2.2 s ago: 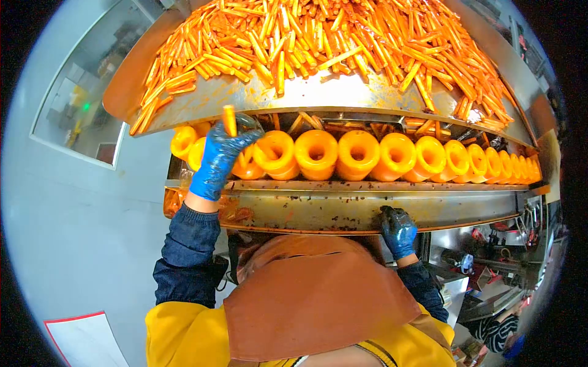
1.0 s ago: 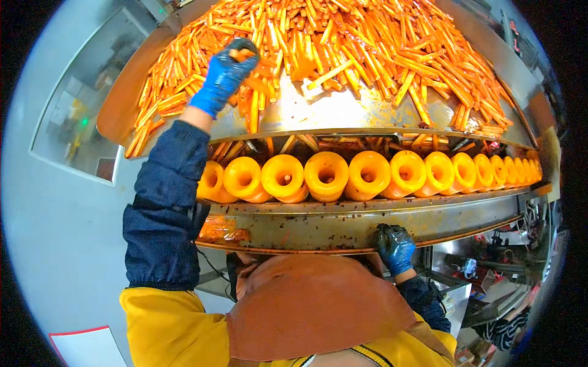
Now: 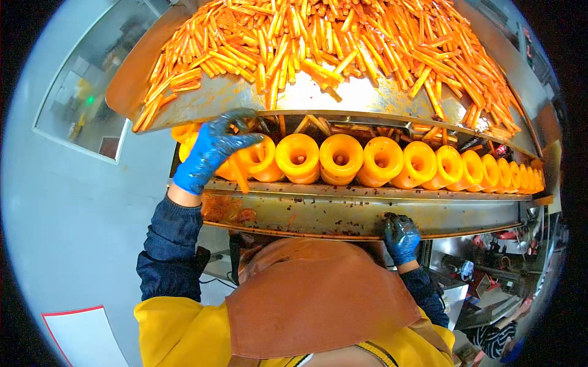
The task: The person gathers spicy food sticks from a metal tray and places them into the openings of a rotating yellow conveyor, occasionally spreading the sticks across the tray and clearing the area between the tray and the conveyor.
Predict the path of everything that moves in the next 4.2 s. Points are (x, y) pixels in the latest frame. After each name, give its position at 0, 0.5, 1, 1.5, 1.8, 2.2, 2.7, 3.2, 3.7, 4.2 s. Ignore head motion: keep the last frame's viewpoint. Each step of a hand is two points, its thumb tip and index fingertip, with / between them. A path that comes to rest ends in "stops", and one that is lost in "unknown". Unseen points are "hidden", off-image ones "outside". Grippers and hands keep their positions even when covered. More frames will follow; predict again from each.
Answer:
few orange spicy sticks: (321, 73) (321, 73) (334, 38) (230, 133) (206, 134) hidden hidden hidden hidden hidden
large handful of spicy sticks: hidden hidden hidden hidden hidden hidden (281, 47) (194, 72) (211, 90) (283, 135)
left hand: (252, 135)/(249, 120) (268, 97)/(267, 82) (331, 60)/(327, 56) (228, 127)/(238, 126) (223, 144)/(229, 138) (269, 74)/(270, 56) (285, 58)/(278, 59) (196, 57)/(197, 60) (195, 110)/(198, 105) (259, 141)/(262, 135)

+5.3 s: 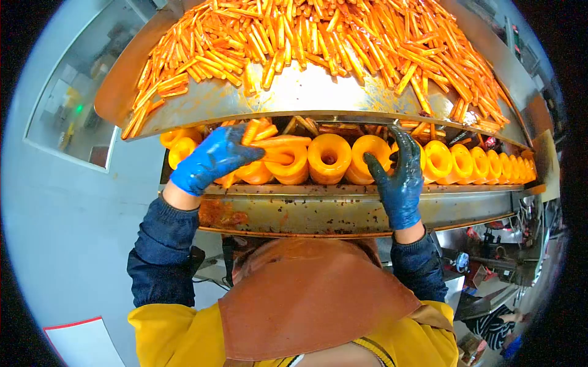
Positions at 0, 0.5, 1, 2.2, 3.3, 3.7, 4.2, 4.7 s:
large handful of spicy sticks: (265, 144) (235, 128) (182, 145) hidden hidden hidden hidden hidden
small bunch of spicy sticks: (173, 85) (173, 85) (173, 85) (173, 85) (214, 142) (193, 144) (173, 156) (197, 156)
left hand: (255, 156)/(255, 135) (250, 133)/(251, 116) (190, 134)/(190, 113) (168, 108)/(167, 92) (217, 141)/(216, 135) (201, 138)/(205, 134) (181, 146)/(185, 139) (195, 149)/(197, 138)
right hand: (372, 154)/(386, 136) (291, 140)/(293, 125) (324, 126)/(327, 107) (393, 87)/(397, 86) stops

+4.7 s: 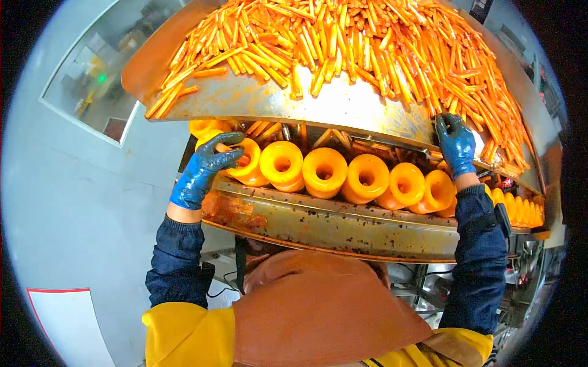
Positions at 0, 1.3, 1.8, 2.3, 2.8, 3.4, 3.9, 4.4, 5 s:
large handful of spicy sticks: hidden (289, 59) (224, 72) (291, 160) (277, 145) (328, 154) (376, 153) (399, 153) (383, 158)
few orange spicy sticks: hidden hidden hidden hidden hidden (298, 136) (323, 151) (344, 178) (285, 124)
left hand: (232, 145)/(234, 133) (279, 55)/(286, 38) (212, 46)/(211, 40) (302, 140)/(294, 117) (282, 126)/(270, 115) (297, 143)/(289, 120) (330, 160)/(332, 152) (344, 192)/(353, 166) (298, 116)/(301, 107)
right hand: (440, 119)/(442, 118) (440, 119)/(443, 119) (439, 119)/(442, 121) (317, 154)/(325, 120) (295, 173)/(306, 144) (322, 168)/(328, 157) (362, 164)/(370, 156) (384, 165)/(390, 163) (364, 151)/(365, 139)

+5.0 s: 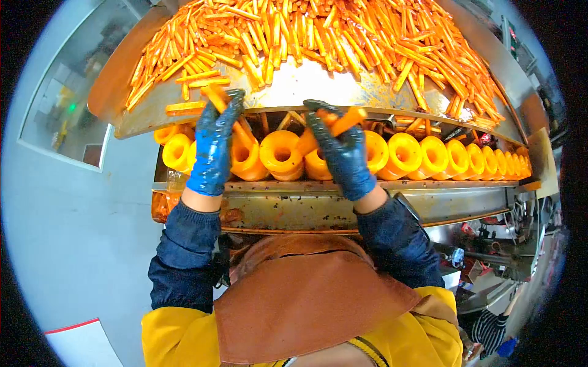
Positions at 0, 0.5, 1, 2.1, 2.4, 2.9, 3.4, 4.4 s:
large handful of spicy sticks: (331, 128) (276, 137) hidden hidden hidden hidden hidden hidden
small bunch of spicy sticks: (204, 80) (204, 80) (204, 80) (253, 119) (198, 112) (193, 151) hidden hidden
pair of spicy sticks: (185, 108) (185, 108) (185, 108) (185, 108) (185, 108) (185, 108) (187, 102) (233, 147)
left hand: (239, 104)/(243, 95) (274, 158)/(268, 130) (216, 121)/(213, 99) (258, 137)/(256, 137) (216, 116)/(222, 118) (180, 150)/(187, 131) (181, 104)/(183, 91) (243, 138)/(245, 124)
right hand: (309, 124)/(310, 113) (267, 157)/(277, 139) (395, 91)/(398, 81) (396, 85)/(400, 82) stops

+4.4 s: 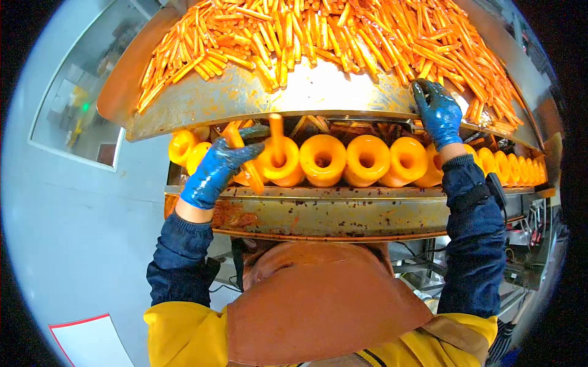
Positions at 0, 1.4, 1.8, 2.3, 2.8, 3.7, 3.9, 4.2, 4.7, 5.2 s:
small bunch of spicy sticks: hidden (207, 95) (274, 151) hidden hidden hidden hidden hidden hidden hidden
long orange spicy stick: hidden hidden (221, 98) (221, 98) (227, 132) hidden hidden hidden hidden hidden
heap of spicy sticks: (314, 31) (314, 31) (314, 31) (314, 31) (314, 31) (314, 31) (314, 31) (314, 31) (314, 31) (305, 40)
left hand: (255, 146)/(257, 130) (196, 88)/(194, 80) (273, 149)/(273, 138) (245, 130)/(244, 114) (220, 124)/(222, 118) (246, 184)/(244, 164) (251, 185)/(251, 165) (251, 162)/(251, 143) (245, 8)/outside (256, 5)/(260, 1)
right hand: (417, 88)/(421, 85) (416, 87)/(421, 85) (417, 87)/(422, 84) (417, 88)/(422, 83) (415, 89)/(421, 85) (417, 89)/(422, 84) (419, 88)/(423, 87) (418, 90)/(422, 87) (383, 12)/(386, 7) outside

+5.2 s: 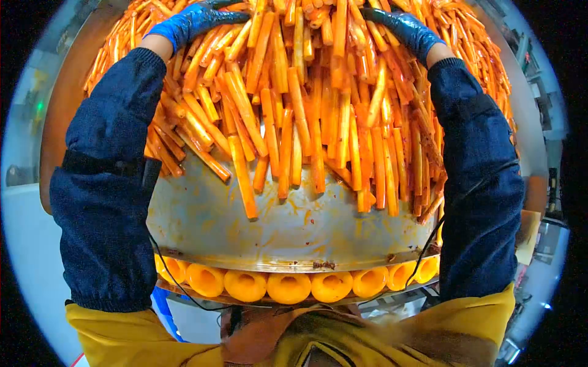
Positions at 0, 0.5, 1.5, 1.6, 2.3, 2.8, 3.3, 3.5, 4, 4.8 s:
heap of spicy sticks: (299, 78) (287, 134) (367, 151) (371, 155) (393, 142) stops
handful of spicy sticks: hidden hidden hidden hidden (407, 239) (458, 207) (333, 224) (327, 240) (372, 305) (378, 290)
small bunch of spicy sticks: hidden hidden hidden hidden (454, 205) (473, 261) (473, 264) (477, 269) (444, 285) hidden
left hand: (227, 17)/(235, 3) (224, 108)/(232, 77) (363, 124)/(352, 73) (374, 135)/(366, 85) (403, 241)/(425, 228) (478, 202)/(463, 193) (316, 228)/(332, 197) (313, 249)/(315, 216) (366, 318)/(372, 287) (386, 301)/(391, 285)
right hand: (365, 14)/(366, 14) (335, 94)/(353, 50) (421, 166)/(428, 134) (423, 175)/(430, 144) (450, 212)/(453, 199) (474, 261)/(467, 249) (463, 266)/(468, 259) (475, 265)/(475, 256) (436, 289)/(448, 276) (448, 281)/(454, 271)

